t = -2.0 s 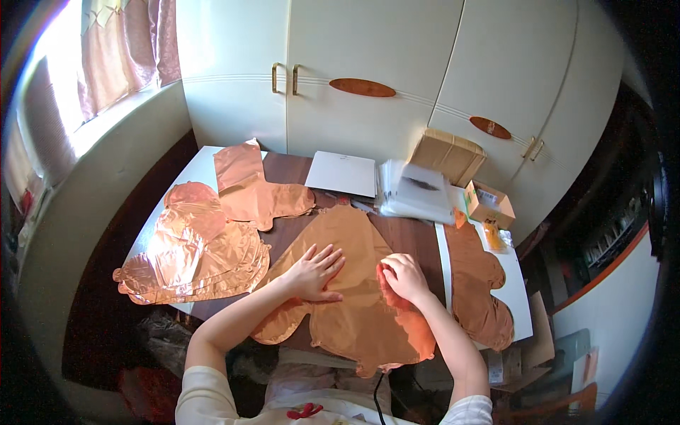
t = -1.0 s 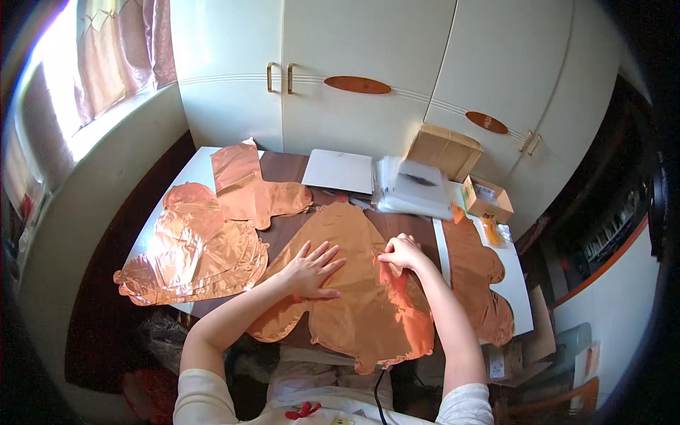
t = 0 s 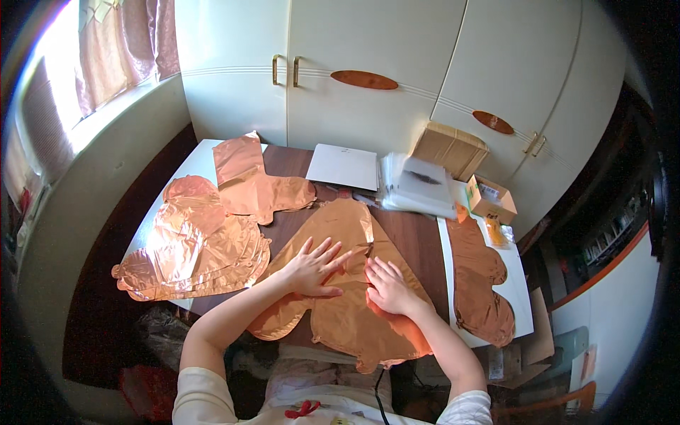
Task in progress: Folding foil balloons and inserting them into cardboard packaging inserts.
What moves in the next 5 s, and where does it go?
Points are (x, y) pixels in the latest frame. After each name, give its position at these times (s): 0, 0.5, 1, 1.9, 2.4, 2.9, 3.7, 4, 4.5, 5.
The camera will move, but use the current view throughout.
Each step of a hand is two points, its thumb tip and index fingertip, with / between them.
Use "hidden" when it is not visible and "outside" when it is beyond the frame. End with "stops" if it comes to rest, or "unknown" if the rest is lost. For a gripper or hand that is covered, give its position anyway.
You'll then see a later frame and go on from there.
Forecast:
right hand: (369, 287)/(366, 266) (370, 284)/(370, 239) (372, 287)/(368, 239) (362, 333)/(365, 296) (401, 370)/(395, 364) (372, 354)/(392, 329) (346, 350)/(339, 334) (342, 352)/(334, 337) (341, 353)/(332, 339) (373, 333)/(373, 316)

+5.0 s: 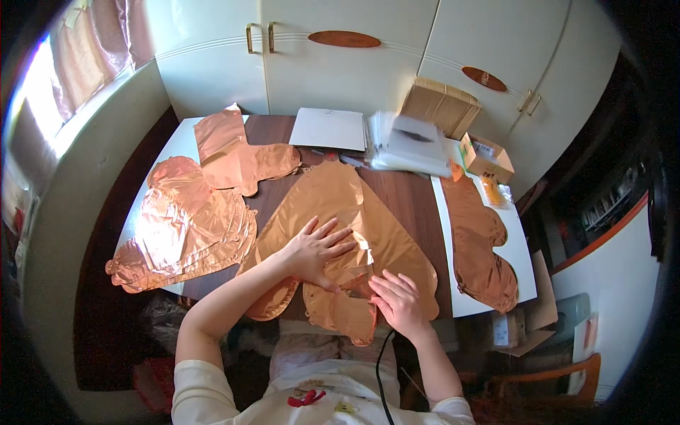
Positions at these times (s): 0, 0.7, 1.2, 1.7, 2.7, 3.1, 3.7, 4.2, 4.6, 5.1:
right hand: (371, 302)/(370, 284) (370, 310)/(370, 274) (374, 322)/(371, 298) (375, 325)/(369, 320) (364, 322)/(360, 307) (363, 320)/(359, 304) (369, 319)/(371, 286) (373, 326)/(362, 302) (369, 342)/(363, 326) (378, 295)/(379, 263)

